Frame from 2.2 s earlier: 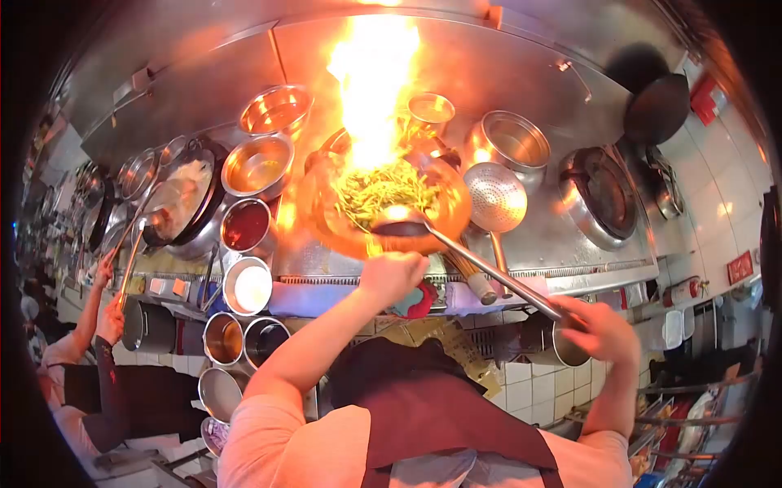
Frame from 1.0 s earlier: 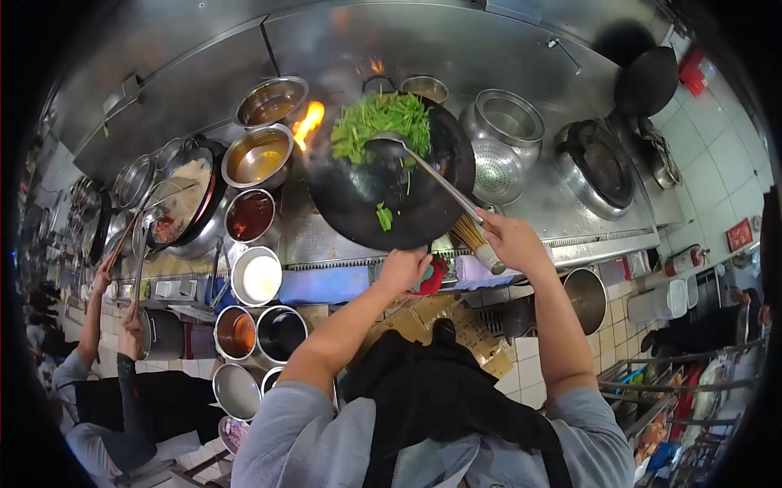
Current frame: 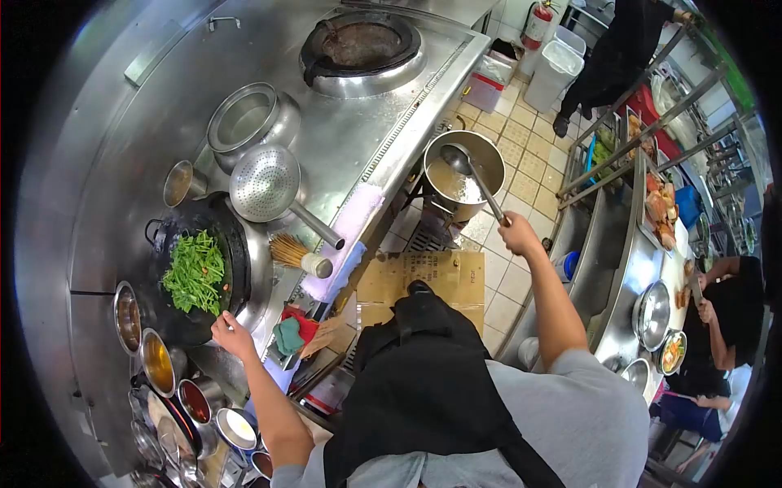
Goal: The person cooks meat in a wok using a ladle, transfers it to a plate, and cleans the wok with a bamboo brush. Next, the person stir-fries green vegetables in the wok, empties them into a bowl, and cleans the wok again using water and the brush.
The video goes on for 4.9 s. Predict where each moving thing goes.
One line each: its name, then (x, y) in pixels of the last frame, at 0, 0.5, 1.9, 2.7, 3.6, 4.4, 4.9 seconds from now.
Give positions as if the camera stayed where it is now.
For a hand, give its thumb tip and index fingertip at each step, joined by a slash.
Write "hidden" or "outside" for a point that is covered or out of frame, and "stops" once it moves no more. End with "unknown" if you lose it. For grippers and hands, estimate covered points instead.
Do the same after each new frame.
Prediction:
black wok: (195, 271) (194, 273) (191, 282) (203, 314) (203, 315) (190, 280) (191, 279)
long steel ladle with wooden grip: (479, 185) (478, 195) (202, 313) (218, 331) (216, 338) (232, 295) (190, 268)
leafy green vegetables: (195, 271) (195, 271) (194, 281) (194, 307) (206, 315) (188, 283) (194, 279)
left hand: (225, 312)/(223, 315) (227, 313)/(226, 317) (224, 317)/(225, 320) (226, 345)/(227, 344) (214, 340)/(217, 343) (225, 320)/(227, 319) (226, 318)/(227, 317)
right hand: (501, 230)/(502, 228) (497, 219)/(499, 223) (258, 315)/(240, 300) (308, 323)/(256, 306) (276, 321)/(237, 309) (307, 290)/(282, 278) (222, 275)/(223, 262)

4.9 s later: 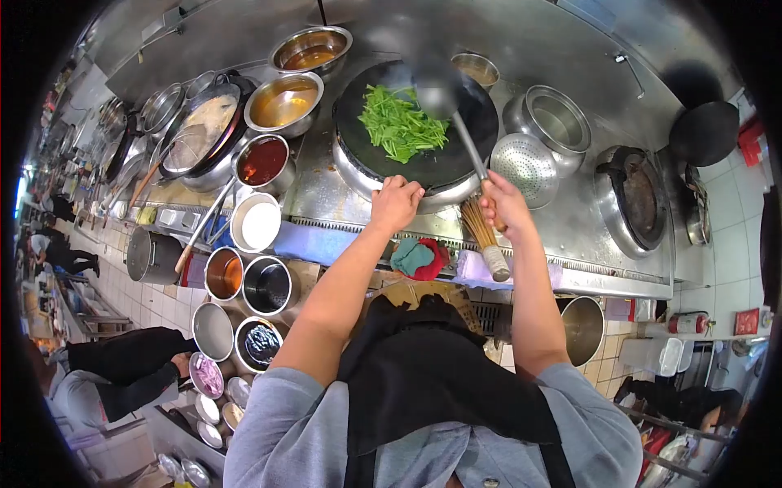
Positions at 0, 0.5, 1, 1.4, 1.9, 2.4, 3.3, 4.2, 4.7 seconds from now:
long steel ladle with wooden grip: (466, 139) (436, 144) (463, 162) (473, 172) (467, 190) (470, 200) (473, 200) (468, 198) (509, 151)
left hand: (421, 192)/(417, 190) (422, 194)/(420, 190) (422, 195)/(422, 186) (367, 277)/(368, 271) (361, 230)/(359, 224) (387, 164)/(395, 163) (400, 168)/(398, 165) (332, 156)/(333, 155) (374, 171)/(376, 155)
right hand: (482, 185)/(481, 175) (468, 203)/(469, 181) (490, 224)/(490, 204) (511, 235)/(510, 213) (531, 239)/(516, 227) (530, 256)/(514, 242) (527, 259)/(511, 244) (527, 256)/(512, 243) (527, 221)/(532, 198)

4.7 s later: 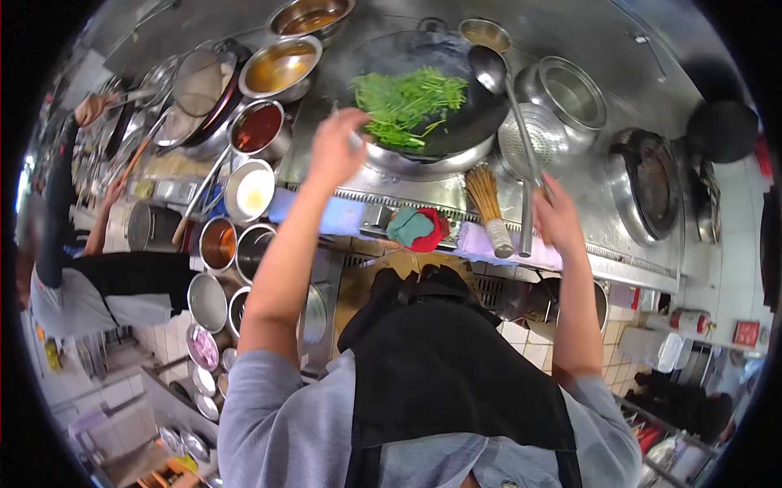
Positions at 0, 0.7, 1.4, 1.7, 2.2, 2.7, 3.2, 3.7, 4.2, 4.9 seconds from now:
black wok: (422, 94) (419, 102) (419, 107) (419, 110) (418, 103) (421, 89) (420, 90) (420, 89) (421, 106) (419, 102)
long steel ladle with wooden grip: (518, 120) (476, 167) (469, 142) (495, 181) (502, 174) (501, 105) (465, 96) (464, 139) (472, 117) (475, 156)
leafy green vegetables: (409, 104) (417, 114) (409, 62) (401, 120) (397, 93) (415, 92) (402, 102) (413, 112) (405, 59) (392, 116)
left hand: (368, 135)/(370, 118) (448, 183)/(441, 183) (449, 196)/(439, 196) (461, 168)/(449, 170) (446, 180)/(433, 183) (429, 162)/(427, 157) (428, 160)/(426, 155) (437, 163)/(432, 161) (453, 206)/(448, 204) (456, 177)/(445, 178)
right hand: (535, 197)/(541, 172) (560, 280)/(555, 233) (542, 227)/(534, 189) (586, 263)/(575, 225) (580, 263)/(577, 224) (518, 181)/(528, 158) (479, 146)/(488, 119) (538, 255)/(535, 214) (531, 194)/(525, 167) (554, 226)/(544, 198)

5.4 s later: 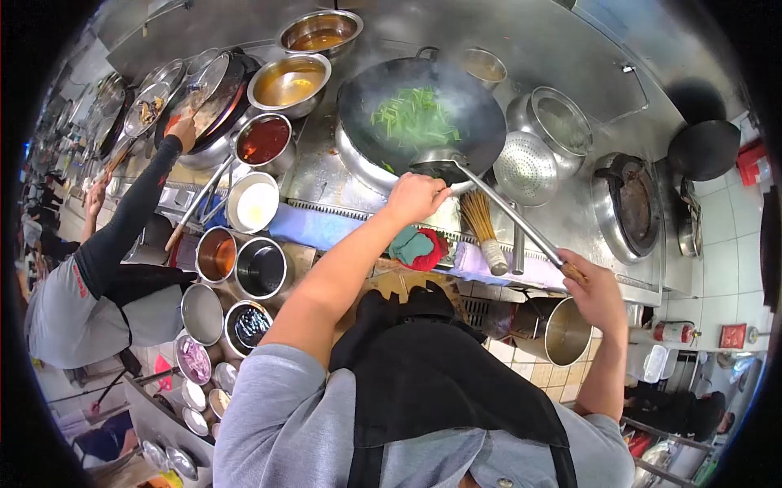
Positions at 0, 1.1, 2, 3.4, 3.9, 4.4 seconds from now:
black wok: (422, 122) (431, 118) (433, 116) (426, 145) (424, 135) (427, 114)
long steel ladle with wooden grip: (503, 207) (449, 149) (430, 129) (510, 214) (503, 176) (495, 132)
leafy green vegetables: (414, 120) (412, 125) (425, 121) (420, 146) (418, 82) (417, 112)
left hand: (446, 193)/(439, 193) (438, 183)/(430, 182) (436, 180)/(431, 180) (469, 208)/(454, 209) (458, 210)/(444, 210) (438, 183)/(430, 182)
right hand: (567, 278)/(562, 249) (477, 212)/(473, 192) (456, 187)/(456, 163) (602, 286)/(589, 260) (573, 265)/(566, 232) (501, 184)/(511, 164)

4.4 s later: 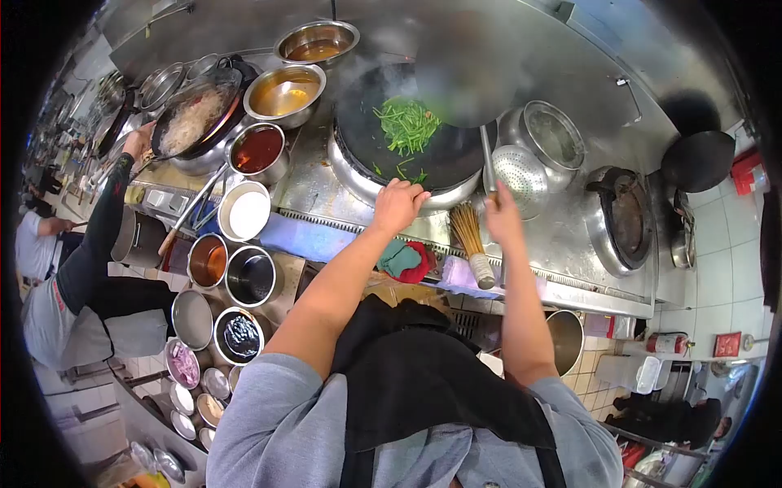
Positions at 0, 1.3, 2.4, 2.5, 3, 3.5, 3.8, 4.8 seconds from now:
black wok: (417, 128) (420, 129) (413, 161) (412, 145) (417, 136) (406, 143) (410, 135) (426, 132)
long steel ladle with wooden grip: (485, 146) (426, 142) (505, 243) (493, 221) (484, 203) (477, 183) (485, 216) (469, 200)
leafy green vegetables: (407, 126) (415, 142) (407, 160) (409, 140) (405, 132) (406, 126) (390, 137) (413, 124)
teal green cloth: (398, 257) (398, 257) (398, 257) (398, 257) (398, 257) (398, 257) (398, 257) (377, 252)
left hand: (427, 196)/(419, 196) (423, 195)/(416, 194) (457, 227)/(445, 228) (454, 211)/(443, 212) (445, 213)/(434, 215) (438, 237)/(429, 237) (442, 205)/(432, 204) (388, 250)/(386, 235)
right hand: (489, 198)/(500, 178) (440, 203)/(448, 182) (589, 325)/(579, 289) (555, 282)/(545, 253) (536, 273)/(532, 244) (505, 238)/(502, 215) (555, 294)/(551, 264) (463, 273)/(463, 263)

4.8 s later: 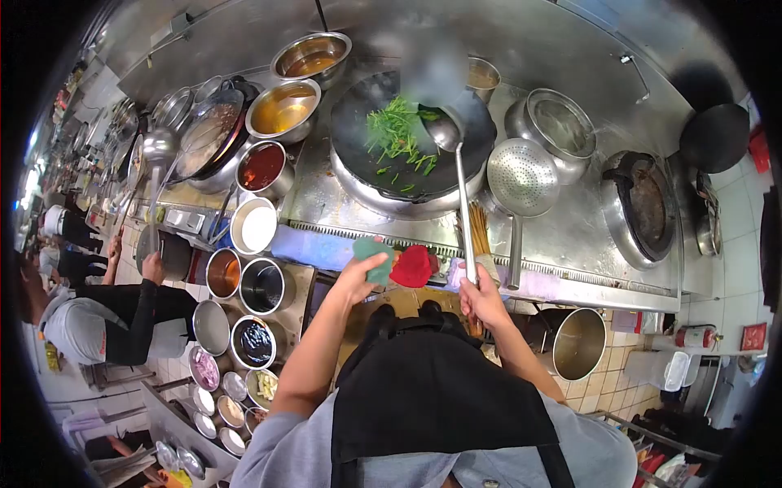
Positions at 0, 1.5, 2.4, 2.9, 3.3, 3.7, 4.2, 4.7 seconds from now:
black wok: (413, 135) (407, 133) (405, 143) (393, 168) (401, 171) (416, 164) (414, 171) (401, 171)
long steel ladle with wooden grip: (463, 201) (457, 161) (441, 183) (445, 237) (439, 178) (485, 206) (457, 238) (416, 224)
leafy green vegetables: (400, 129) hidden (383, 162) (369, 163) (392, 111) (409, 117) (411, 174) (379, 165)
teal green cloth: (373, 260) (394, 196) (395, 221) (392, 241) (390, 255) (408, 243) (400, 241) (378, 242)
left hand: (383, 257)/(383, 242) (403, 185)/(404, 189) (405, 213)/(408, 216) (402, 224)/(408, 230) (403, 239)/(407, 242) (413, 243)/(402, 235) (405, 231)/(410, 234) (393, 231)/(393, 235)
right hand: (461, 277)/(461, 266) (468, 202)/(474, 183) (475, 238)/(470, 210) (512, 316)/(504, 279) (470, 244)/(470, 215) (477, 251)/(490, 233) (474, 269)/(475, 262) (430, 269)/(428, 255)

